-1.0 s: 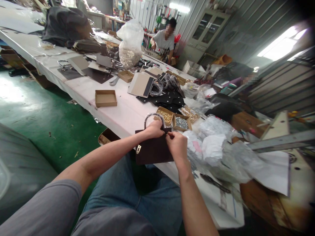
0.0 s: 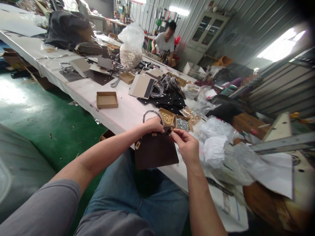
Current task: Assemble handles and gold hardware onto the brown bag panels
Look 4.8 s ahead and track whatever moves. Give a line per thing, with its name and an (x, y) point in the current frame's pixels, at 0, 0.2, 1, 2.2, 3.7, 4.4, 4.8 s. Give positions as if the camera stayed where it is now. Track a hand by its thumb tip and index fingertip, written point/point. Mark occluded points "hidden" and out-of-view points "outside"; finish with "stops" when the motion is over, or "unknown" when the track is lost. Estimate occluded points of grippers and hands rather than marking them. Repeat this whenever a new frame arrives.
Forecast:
brown bag panel with handle: (156, 150) (153, 151) (150, 154) (158, 160) (154, 161) stops
narrow brown strap with gold hardware: (170, 131) (172, 137) (156, 149) (178, 145) (172, 146) (169, 146) (169, 144)
left hand: (164, 132)/(162, 128) (167, 133)/(160, 130) (164, 137)/(158, 134) (165, 144)/(162, 141) stops
right hand: (172, 133)/(173, 131) (170, 137)/(171, 135) (157, 149)/(154, 148) (175, 143)/(173, 142) (172, 146)/(171, 146) stops

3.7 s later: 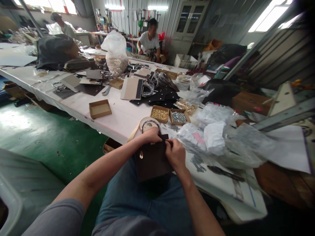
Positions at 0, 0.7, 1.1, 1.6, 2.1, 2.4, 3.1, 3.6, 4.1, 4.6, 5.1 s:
narrow brown strap with gold hardware: (169, 142) (166, 141) (166, 140) (164, 140) (164, 140) (164, 141) (170, 141) (174, 146) (173, 144) (180, 148) (179, 146)
left hand: (161, 141)/(159, 138) (161, 142)/(158, 138) (161, 141)/(159, 137) (161, 141)/(159, 137) (160, 141)/(158, 139) (160, 141)/(158, 139) (159, 141)/(157, 140) (162, 140)/(155, 140) (166, 139)/(160, 139) (167, 141)/(165, 140) (168, 140)/(162, 142)
right hand: (168, 142)/(168, 142) (167, 142)/(166, 143) (167, 142)/(166, 141) (166, 141)/(166, 141) (166, 141)/(166, 141) (165, 140)/(165, 141) (165, 139)/(168, 134) (166, 150)/(190, 139) (167, 142)/(167, 138) stops

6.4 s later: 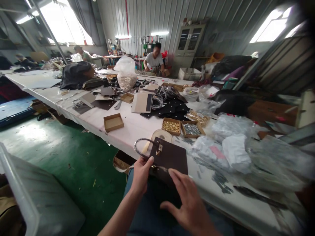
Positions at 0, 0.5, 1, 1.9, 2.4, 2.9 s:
brown bag panel with handle: (168, 161) (176, 163) (210, 171) (170, 151) stops
narrow brown strap with gold hardware: (162, 168) (176, 172) (272, 172) hidden hidden hidden
left hand: (155, 157)/(155, 156) (171, 162)/(172, 166) (157, 141)/(161, 136) (155, 135)/(149, 142) (156, 134)/(152, 138) (158, 136)/(159, 132)
right hand: (166, 190)/(172, 168) (178, 179)/(172, 170) (236, 178)/(248, 169) (182, 138)/(183, 137) stops

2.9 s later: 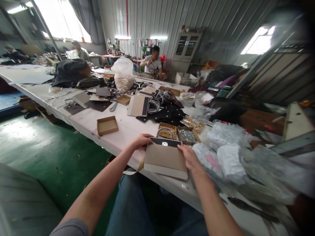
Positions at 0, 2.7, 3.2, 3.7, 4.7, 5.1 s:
brown bag panel with handle: (165, 157) (166, 164) stops
left hand: (154, 143)/(155, 139) (157, 151)/(154, 151) (157, 150)/(153, 150) stops

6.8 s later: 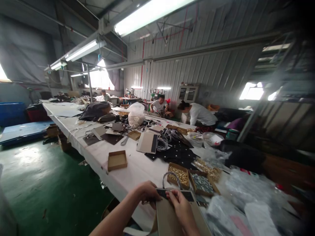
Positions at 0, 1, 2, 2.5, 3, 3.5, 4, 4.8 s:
brown bag panel with handle: (178, 215) (180, 221) (178, 224) (178, 225) (179, 224) (180, 225) stops
small silver backing plate: hidden (168, 193) (162, 197) (161, 197) (160, 198) (160, 197) stops

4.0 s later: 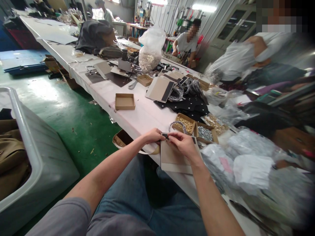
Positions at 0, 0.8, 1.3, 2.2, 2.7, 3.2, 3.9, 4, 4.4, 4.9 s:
brown bag panel with handle: (179, 155) (180, 156) (180, 156) (184, 157) (184, 156) (183, 153) (181, 154) (181, 154) (180, 155) (189, 153)
black-handled pliers: (249, 217) (249, 217) (249, 217) (249, 217) (255, 216) (221, 180) (179, 134) (178, 134) (176, 135) (184, 133)
left hand: (167, 140)/(163, 139) (166, 140)/(163, 139) (166, 141)/(164, 139) (172, 142)/(166, 140) (172, 143)/(167, 140) (169, 141)/(166, 140) (168, 140)/(165, 140) (168, 140)/(164, 140) (166, 141)/(163, 140) (175, 143)/(173, 142)
right hand: (169, 136)/(168, 134) (167, 136)/(166, 134) (169, 138)/(165, 136) (174, 138)/(172, 133) (249, 206)/(248, 203) unknown

